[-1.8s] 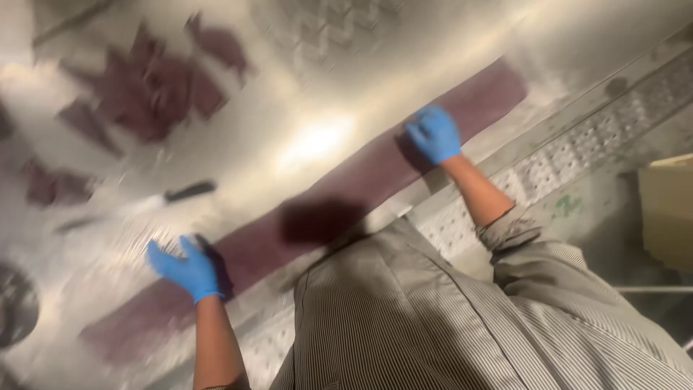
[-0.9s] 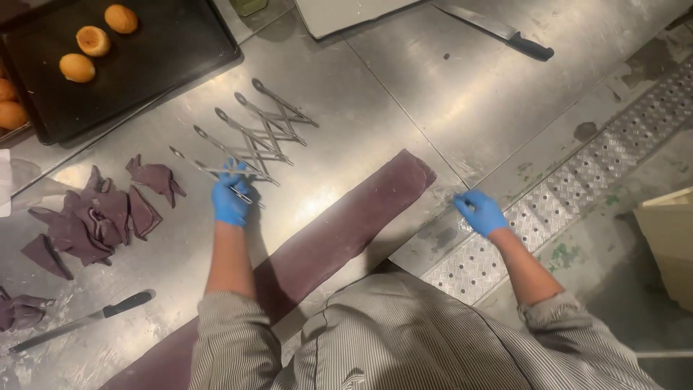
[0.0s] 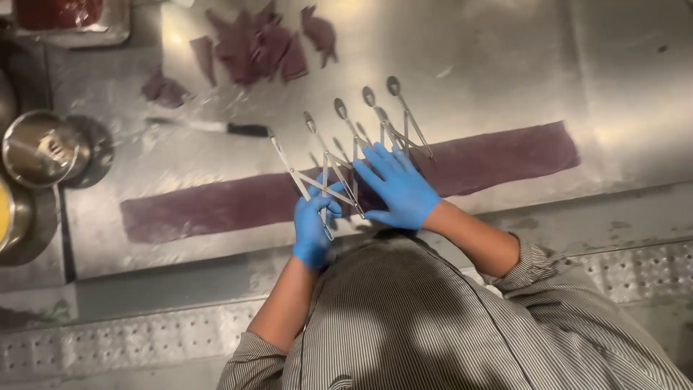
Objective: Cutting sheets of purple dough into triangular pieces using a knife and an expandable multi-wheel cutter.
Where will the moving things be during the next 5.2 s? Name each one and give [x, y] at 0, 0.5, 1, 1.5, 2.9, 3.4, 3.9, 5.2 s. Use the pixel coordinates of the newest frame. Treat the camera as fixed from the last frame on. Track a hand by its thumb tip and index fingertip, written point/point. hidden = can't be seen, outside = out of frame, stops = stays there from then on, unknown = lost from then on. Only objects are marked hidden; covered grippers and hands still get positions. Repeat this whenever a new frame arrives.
expandable multi-wheel cutter: [352, 157] [255, 209] [217, 190] [151, 209] [170, 235] [208, 314] [273, 226] [278, 208]
left hand: [326, 198]/[329, 174] [240, 233]/[257, 212] [199, 218]/[212, 208] [122, 216]/[112, 205] unknown
right hand: [368, 217]/[357, 161] [278, 224]/[283, 171] [241, 200]/[223, 156] [175, 212]/[181, 201] [183, 239]/[185, 231] [201, 327]/[220, 289] [260, 229]/[255, 206] [268, 210]/[264, 206]

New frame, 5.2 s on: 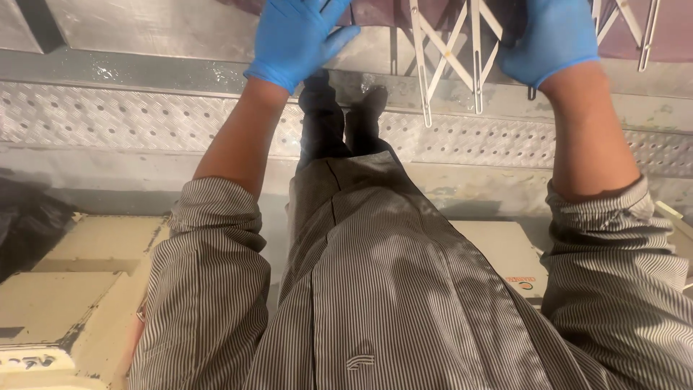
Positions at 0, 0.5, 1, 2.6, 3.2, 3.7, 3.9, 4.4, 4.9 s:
expandable multi-wheel cutter: [531, 38] [507, 154] [647, 109] [583, 173] outside outside outside outside [685, 189]
left hand: [351, 29]/outside [404, 43]/outside [511, 48]/[488, 22] [516, 45]/[495, 27] [643, 57]/[682, 5] [620, 65]/[656, 16] [618, 66]/[645, 17] [623, 69]/[648, 22] outside
right hand: [523, 40]/[522, 28] [489, 172]/[508, 118] [630, 122]/[692, 73] [583, 191]/[607, 141] outside outside outside outside [691, 204]/outside

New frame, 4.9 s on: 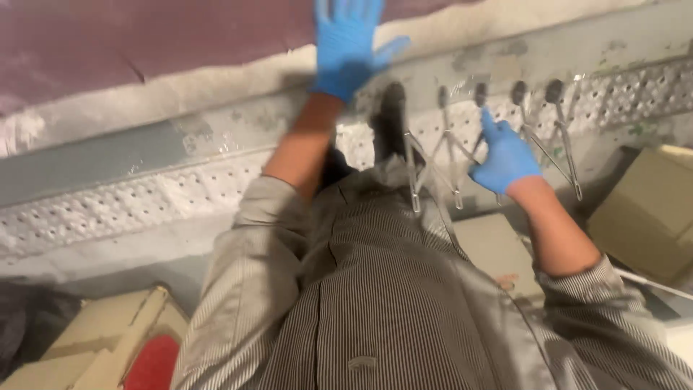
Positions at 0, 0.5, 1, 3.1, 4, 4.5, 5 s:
expandable multi-wheel cutter: [489, 146] outside outside outside outside hidden hidden
left hand: [403, 32]/outside [426, 18]/outside [430, 11]/outside [349, 80]/[294, 76] [188, 198]/[140, 213] outside outside
right hand: [476, 164]/[488, 107] outside outside unknown

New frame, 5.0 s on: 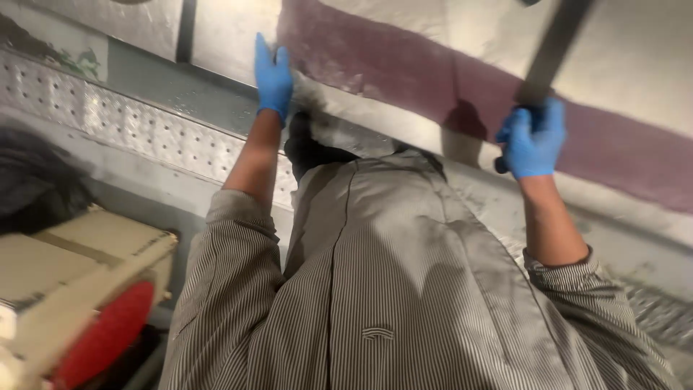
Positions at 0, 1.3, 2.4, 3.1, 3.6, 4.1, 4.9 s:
large black-handled knife: [547, 65] [295, 52] [308, 62] [308, 54] [307, 52] [328, 66] [327, 51]
left hand: [285, 49]/[258, 31] [272, 32]/[279, 23] unknown
right hand: [524, 108]/[526, 101] [291, 74]/[300, 74] [289, 74]/[300, 75] [287, 71]/[298, 79] [295, 71]/[308, 77] [321, 80]/[329, 83] [320, 78]/[331, 80]

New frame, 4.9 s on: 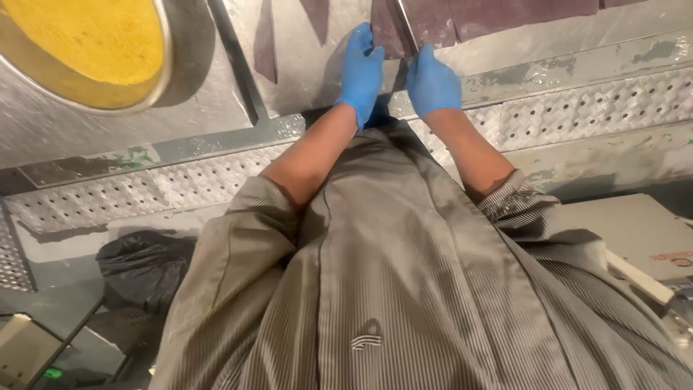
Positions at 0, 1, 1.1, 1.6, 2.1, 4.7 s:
large black-handled knife: [407, 27] [431, 38] [429, 39] [432, 30] [484, 32] [474, 10]
purple dough triangle: hidden [340, 26] [344, 31] [356, 49] stops
left hand: [382, 46]/[371, 23] [370, 34]/[359, 10] [396, 8]/outside unknown
right hand: [413, 62]/[425, 56] [419, 67]/[429, 57] [417, 65]/[431, 55] [417, 60]/[433, 57] [474, 57]/[486, 54] [461, 47]/[476, 45]

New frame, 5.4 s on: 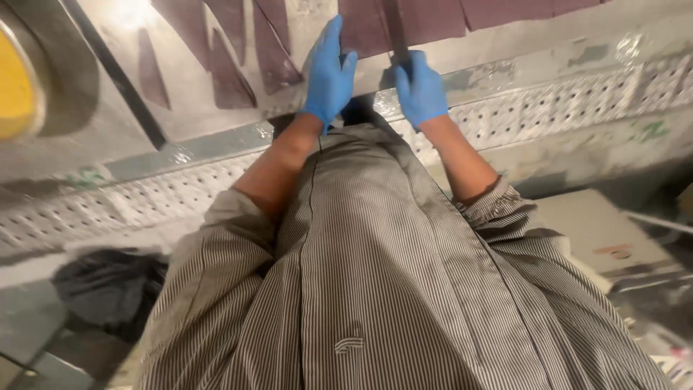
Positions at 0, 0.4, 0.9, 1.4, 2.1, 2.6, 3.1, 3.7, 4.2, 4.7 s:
large black-handled knife: [396, 32] [384, 43] [384, 42] [369, 34] [399, 33] [392, 35] [389, 34] [433, 31] [423, 27] [416, 18]
purple dough triangle: hidden hidden hidden [356, 39] [315, 51] [321, 60] stops
purple dough triangle: hidden hidden hidden hidden hidden [379, 17] [372, 14] [326, 16] stops
left hand: [353, 53]/[339, 17] [349, 61]/[326, 33] [348, 57]/[331, 29] [345, 51]/[332, 28] [320, 33]/[300, 20] outside/[356, 2] outside [392, 44]/[374, 9] [392, 53]/[373, 24] [389, 43]/[372, 23]
right hand: [399, 68]/[407, 58] [387, 68]/[394, 53] [387, 71]/[395, 64] [378, 72]/[390, 67] [392, 72]/[400, 59] [383, 69]/[394, 66] [386, 65]/[401, 61] [433, 56]/[444, 47] [429, 57]/[437, 47] [421, 53]/[433, 51]

